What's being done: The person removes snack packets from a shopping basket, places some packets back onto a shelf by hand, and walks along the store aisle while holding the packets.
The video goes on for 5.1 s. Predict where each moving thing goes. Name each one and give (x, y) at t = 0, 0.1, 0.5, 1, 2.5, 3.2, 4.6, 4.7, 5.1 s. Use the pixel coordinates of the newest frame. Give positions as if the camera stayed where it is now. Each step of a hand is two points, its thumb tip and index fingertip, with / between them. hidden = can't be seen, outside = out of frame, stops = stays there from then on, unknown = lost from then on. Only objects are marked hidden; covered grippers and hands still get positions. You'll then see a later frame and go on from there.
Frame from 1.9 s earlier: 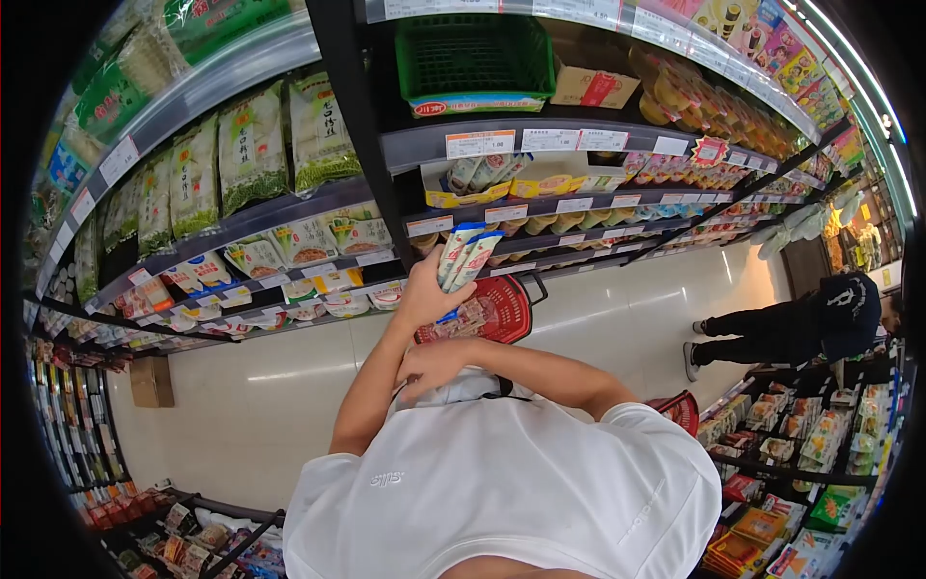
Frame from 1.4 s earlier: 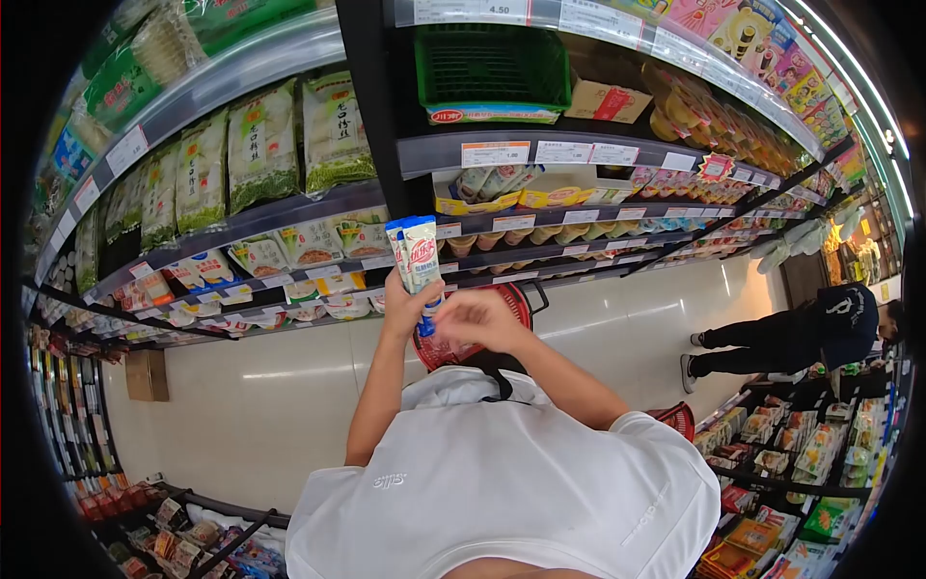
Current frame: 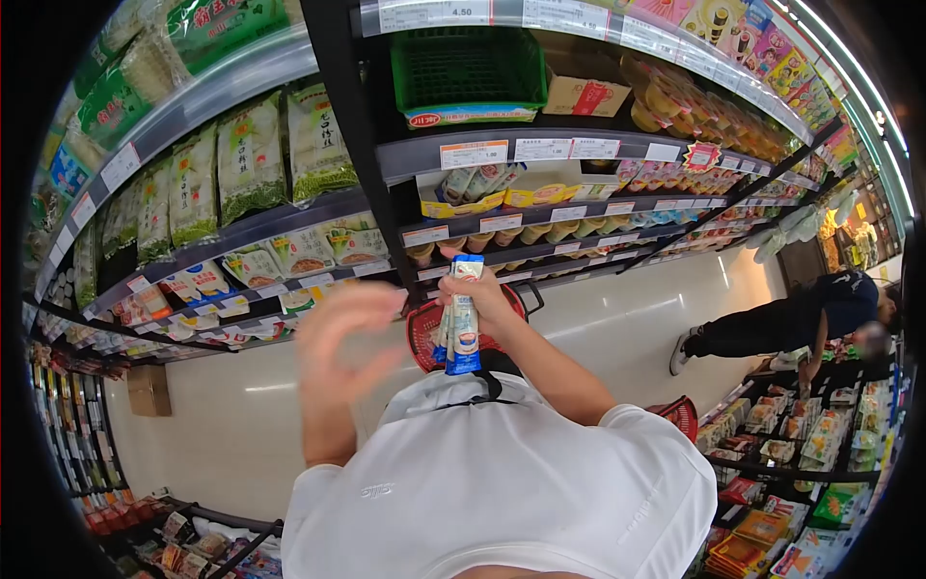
bunch of blue and white sachets: (462, 316) (459, 321) (457, 324) (459, 320) (453, 304) (449, 298) (437, 293) (441, 291) (452, 293)
left hand: (410, 357)/(387, 310) (332, 570)/(290, 540) unknown
right hand: (446, 281)/(444, 253) (441, 287)/(438, 258) (436, 293)/(436, 263) (438, 287)/(437, 258) (430, 269)/(440, 241) (432, 262)/(445, 228) (465, 258)/(480, 213) (468, 258)/(486, 215) (490, 265)/(503, 218)

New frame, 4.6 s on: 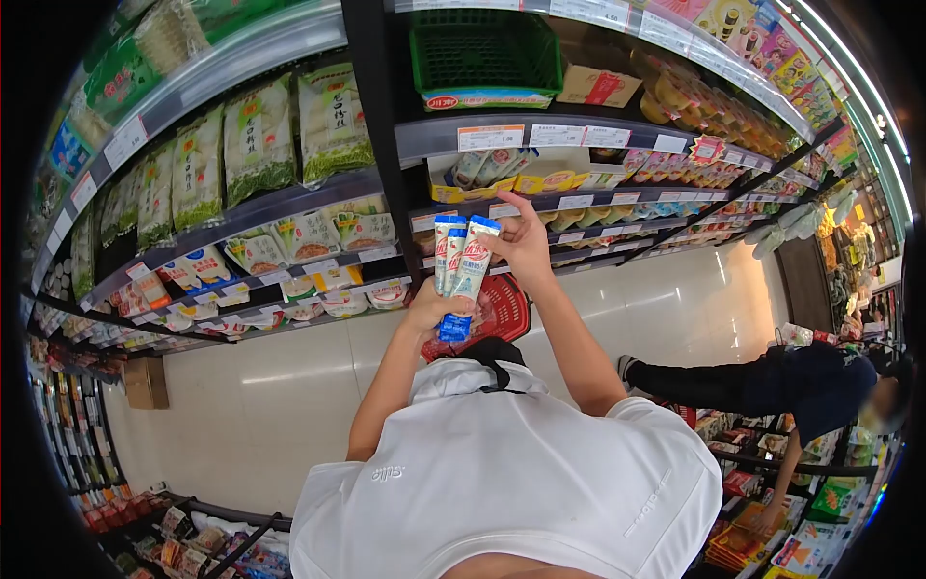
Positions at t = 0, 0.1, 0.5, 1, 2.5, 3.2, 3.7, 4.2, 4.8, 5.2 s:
bunch of blue and white sachets: (451, 275) (455, 274) (465, 276) (452, 286) (447, 353) (295, 466) (200, 485) (154, 468) (133, 468) (125, 474)
single blue and white sachet: (473, 262) (476, 262) (487, 266) (534, 192) (509, 163) hidden hidden hidden hidden hidden
left hand: (472, 304)/(477, 285) (475, 304)/(479, 286) (486, 302)/(488, 278) (455, 282)/(464, 287) (455, 356)/(461, 351) (298, 472)/(304, 459) (200, 488)/(204, 473) (154, 468)/(157, 459) (129, 470)/(131, 464) (121, 473)/(122, 465)
right hand: (481, 239)/(496, 196) (484, 240)/(501, 198) (506, 247)/(518, 202) (573, 185)/(583, 179) (471, 322)/(466, 320) (296, 428)/(294, 429) (186, 460)/(190, 460) (146, 448)/(148, 443) (128, 454)/(126, 449) (116, 461)/(119, 460)

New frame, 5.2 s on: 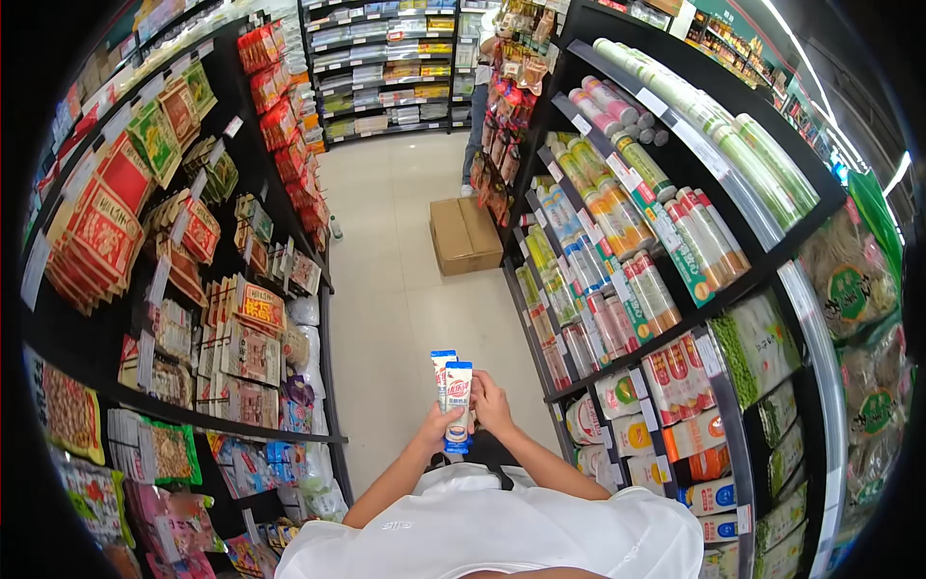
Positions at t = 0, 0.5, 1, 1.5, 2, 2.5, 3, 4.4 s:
bunch of blue and white sachets: (454, 401) (486, 275) (502, 236) (469, 197) (465, 183) (482, 166) (518, 167) (518, 225)
left hand: (462, 407)/(472, 398) (493, 280)/(501, 278) (508, 238)/(514, 242) (470, 200)/(475, 203) (464, 184)/(471, 188) (480, 166)/(486, 170) (515, 165)/(521, 171) (511, 213)/(513, 222)
right hand: (474, 379)/(470, 374) (506, 260)/(501, 268) (518, 234)/(515, 241) (482, 194)/(474, 196) (480, 182)/(472, 182) (495, 169)/(487, 168) (531, 172)/(524, 172) (519, 239)/(518, 238)

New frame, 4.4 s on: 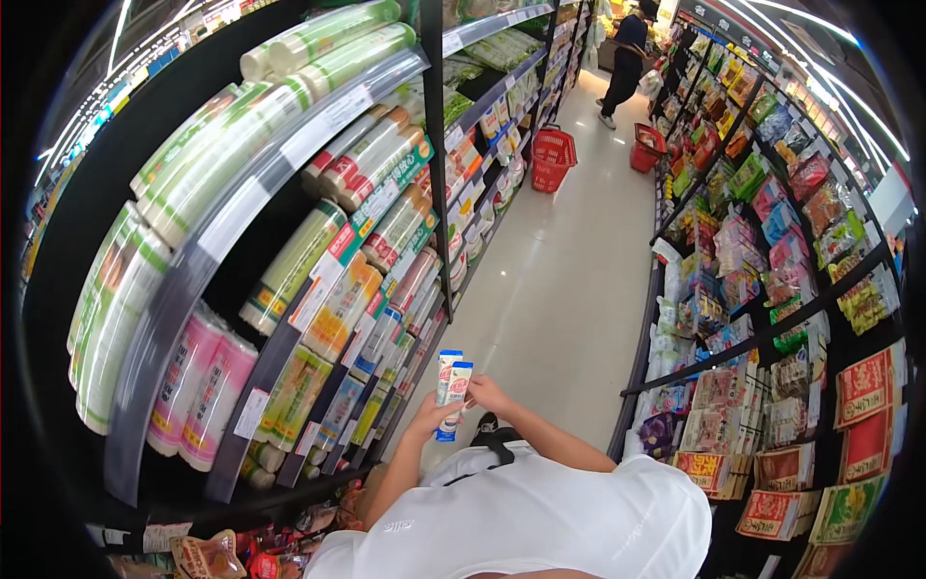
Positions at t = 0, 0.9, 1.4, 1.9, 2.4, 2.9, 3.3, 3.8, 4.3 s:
bunch of blue and white sachets: (453, 394) (574, 265) (546, 213) (545, 173) (567, 142) (583, 130) (568, 113) (546, 101) (550, 101)
left hand: (460, 404)/(460, 398) (578, 263)/(585, 269) (551, 211)/(554, 218) (549, 171)/(552, 177) (573, 143)/(572, 147) (588, 131)/(588, 135) (571, 112)/(572, 117) (551, 102)/(554, 107) (553, 100)/(556, 103)
right hand: (462, 380)/(454, 389) (489, 330)/(475, 339) (491, 302)/(475, 287) (519, 235)/(507, 228) (559, 171)/(550, 168) (573, 145)/(569, 146) (563, 117)/(559, 119) (550, 87)/(548, 91) (615, 11)/(617, 3)

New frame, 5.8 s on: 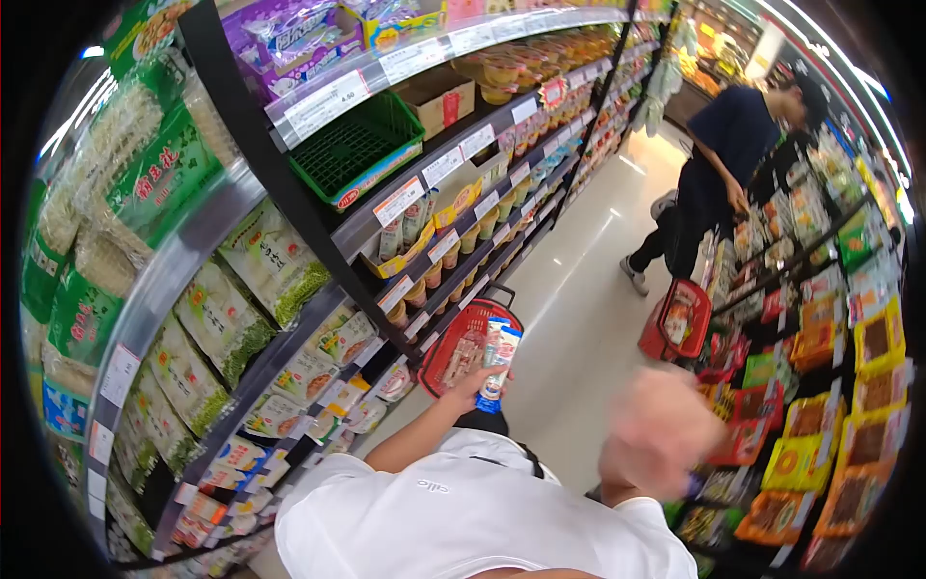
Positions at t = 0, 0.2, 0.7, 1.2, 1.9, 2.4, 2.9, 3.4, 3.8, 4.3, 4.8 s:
bunch of blue and white sachets: (498, 363) (492, 321) (497, 305) (505, 288) (470, 308) (441, 323) (461, 320) (460, 320) (458, 322) (452, 326) (450, 327)
left hand: (504, 366)/(509, 368) (513, 324)/(518, 324) (508, 306)/(509, 311) (522, 290)/(516, 289) (481, 303)/(484, 307) (453, 319)/(450, 318) (475, 318)/(471, 315) (473, 321)/(470, 316) (472, 323)/(469, 319) (468, 328)/(462, 322) (465, 329)/(460, 324)
right hand: (648, 456)/(656, 452) (466, 368)/(461, 358) (453, 401)/(446, 394) (475, 393)/(474, 384) (501, 418)/(491, 407) (466, 277)/(461, 263) (465, 277)/(457, 259) (468, 279)/(456, 266) (466, 281)/(454, 270) (460, 287)/(449, 275) (458, 289)/(445, 278)

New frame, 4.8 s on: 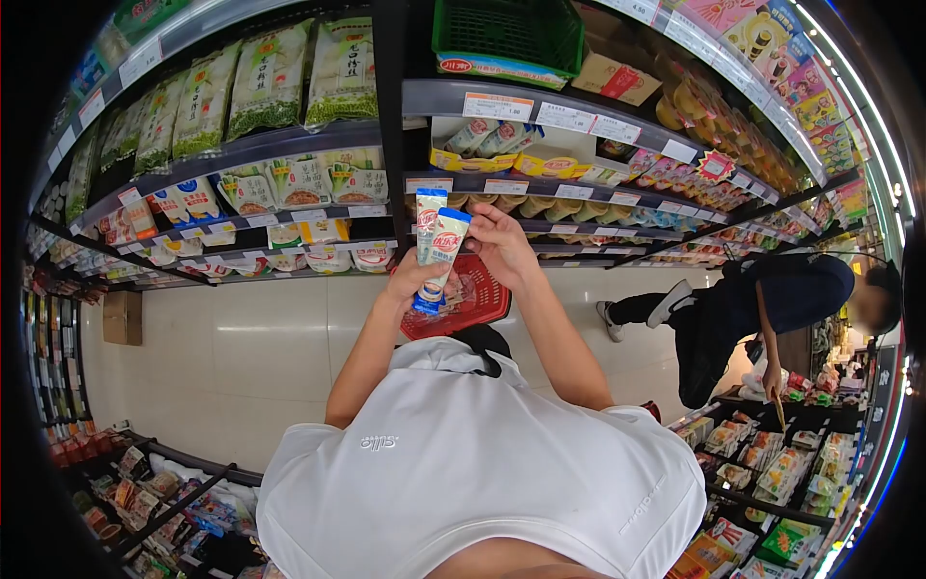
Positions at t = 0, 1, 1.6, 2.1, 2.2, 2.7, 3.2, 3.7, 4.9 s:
bunch of blue and white sachets: (437, 252) (441, 256) (441, 257) (440, 259) (440, 261) (442, 265) (444, 267) (453, 270) (443, 266)
left hand: (447, 266)/(450, 258) (456, 274)/(454, 266) (454, 279)/(455, 268) (455, 281)/(454, 271) (455, 283)/(455, 273) (458, 286)/(457, 277) (460, 290)/(459, 280) (467, 295)/(468, 282) (460, 280)/(457, 270)
right hand: (475, 227)/(475, 208) (475, 232)/(476, 212) (470, 234)/(500, 245) unknown

